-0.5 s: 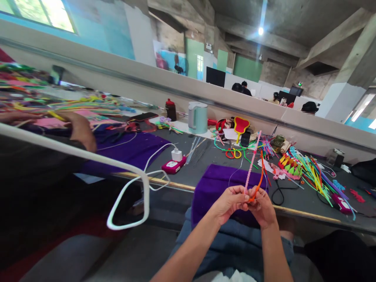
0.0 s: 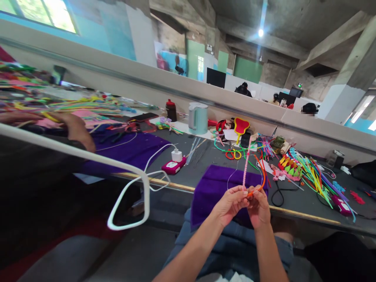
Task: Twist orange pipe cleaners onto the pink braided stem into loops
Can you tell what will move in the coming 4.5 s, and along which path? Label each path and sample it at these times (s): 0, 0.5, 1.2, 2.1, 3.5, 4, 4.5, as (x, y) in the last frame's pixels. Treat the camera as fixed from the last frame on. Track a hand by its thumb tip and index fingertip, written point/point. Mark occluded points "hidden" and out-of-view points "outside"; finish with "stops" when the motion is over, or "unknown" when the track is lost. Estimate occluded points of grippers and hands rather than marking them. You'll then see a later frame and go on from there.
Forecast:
pink braided stem with orange pipe cleaner: (246, 172) (242, 168) (243, 165) (241, 174) (244, 200) (252, 204) (245, 207)
left hand: (249, 194)/(246, 192) (251, 191)/(246, 189) (254, 188)/(249, 188) (245, 192)/(244, 181) (245, 206)/(242, 203) (247, 198)/(248, 196) (243, 179)/(245, 180)
right hand: (254, 191)/(255, 194) (253, 192)/(257, 193) (257, 188)/(257, 191) (254, 189)/(253, 191) (262, 169)/(259, 169) (260, 175)/(258, 178) (251, 180)/(250, 183)

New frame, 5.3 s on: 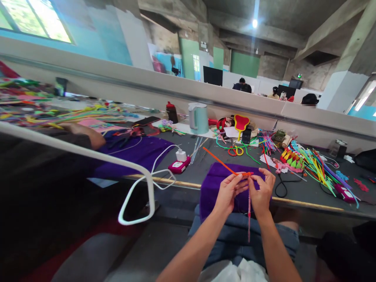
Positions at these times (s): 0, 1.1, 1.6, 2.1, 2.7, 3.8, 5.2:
pink braided stem with orange pipe cleaner: (249, 196) (248, 188) (254, 172) (253, 148) (245, 146) (230, 147) (240, 145)
left hand: (243, 176)/(244, 174) (234, 162)/(239, 162) (246, 169)/(247, 167) (250, 154)/(249, 156) (246, 151)/(245, 151) (225, 137)/(225, 137) (238, 148)/(239, 145)
right hand: (252, 179)/(250, 178) (249, 198)/(249, 196) (252, 178)/(253, 177) (254, 150)/(252, 151) (248, 145)/(244, 146) (231, 154)/(229, 157) (246, 148)/(247, 150)

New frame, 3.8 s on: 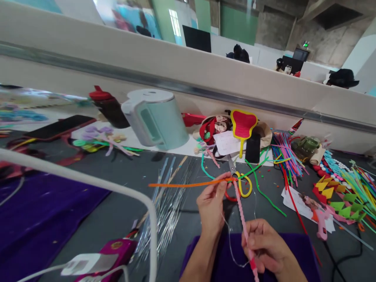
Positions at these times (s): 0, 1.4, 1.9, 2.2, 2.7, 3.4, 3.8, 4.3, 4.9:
pink braided stem with orange pipe cleaner: (241, 211) (257, 185) (268, 185) (258, 170) (256, 172) (251, 168) (250, 164) (259, 168) (251, 178)
left hand: (226, 181)/(226, 176) (254, 195)/(255, 186) (258, 196)/(250, 183) (263, 200)/(258, 187) (262, 202)/(258, 189) (262, 201)/(255, 196) (263, 202)/(255, 198) (260, 196)/(259, 194) (263, 201)/(257, 201)
right hand: (246, 243)/(241, 242) (272, 198)/(271, 195) (276, 200)/(275, 200) (274, 198)/(271, 196) (276, 197)/(275, 195) (271, 207)/(270, 206) (269, 205)/(269, 205) (271, 198)/(269, 200) (264, 200)/(265, 201)

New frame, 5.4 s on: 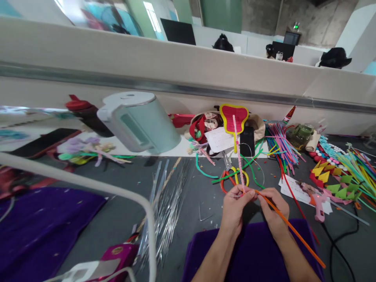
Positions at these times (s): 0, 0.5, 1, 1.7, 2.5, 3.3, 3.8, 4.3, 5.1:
pink braided stem with orange pipe cleaner: (240, 163) (249, 158) (242, 164) (251, 164) (258, 160) (252, 162) (252, 162) (250, 159) (253, 150)
left hand: (256, 192)/(251, 193) (255, 192)/(253, 194) (256, 192)/(252, 193) (259, 195)/(255, 197) (260, 196)/(258, 199) (263, 198)/(257, 197) (261, 200)/(254, 201) (262, 202)/(254, 201) (261, 197)/(257, 198)
right hand: (262, 198)/(258, 196) (260, 201)/(256, 199) (261, 199)/(256, 196) (262, 196)/(258, 195) (263, 192)/(270, 182) (265, 197)/(260, 191) (264, 200)/(261, 194) (266, 200)/(264, 200) (264, 196)/(263, 200)

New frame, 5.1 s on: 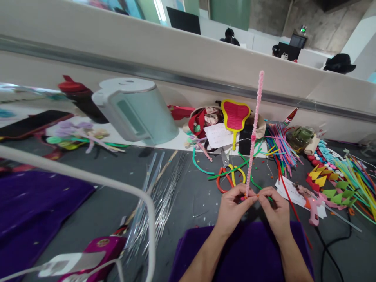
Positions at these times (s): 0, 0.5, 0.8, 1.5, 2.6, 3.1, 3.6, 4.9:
pink braided stem with orange pipe cleaner: (253, 149) (249, 154) (245, 154) (241, 160) (248, 186) (262, 181) (266, 183) (269, 162)
left hand: (258, 198)/(254, 199) (254, 193)/(253, 190) (252, 193)/(251, 189) (248, 185)/(249, 183) (239, 221)/(243, 202) (238, 187)/(248, 195) (257, 175)/(260, 173) (256, 165)/(258, 154)
right hand: (261, 197)/(259, 201) (263, 194)/(261, 199) (262, 195)/(260, 198) (256, 185)/(256, 194) (272, 153)/(265, 154) (272, 150)/(273, 149) (275, 151)/(274, 149) (308, 180)/(288, 166)

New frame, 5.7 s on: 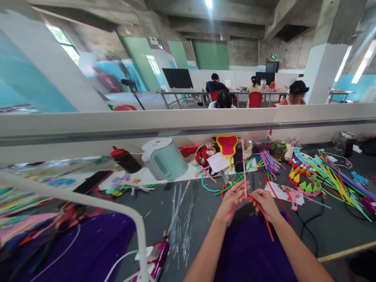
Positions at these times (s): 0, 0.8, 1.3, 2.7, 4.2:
pink braided stem with orange pipe cleaner: (245, 179) (246, 180) (244, 182) (238, 179) (253, 177)
left hand: (243, 192)/(245, 181) (251, 193)/(251, 193) (250, 195)/(247, 195) (246, 193)/(243, 195) (253, 201)/(254, 202)

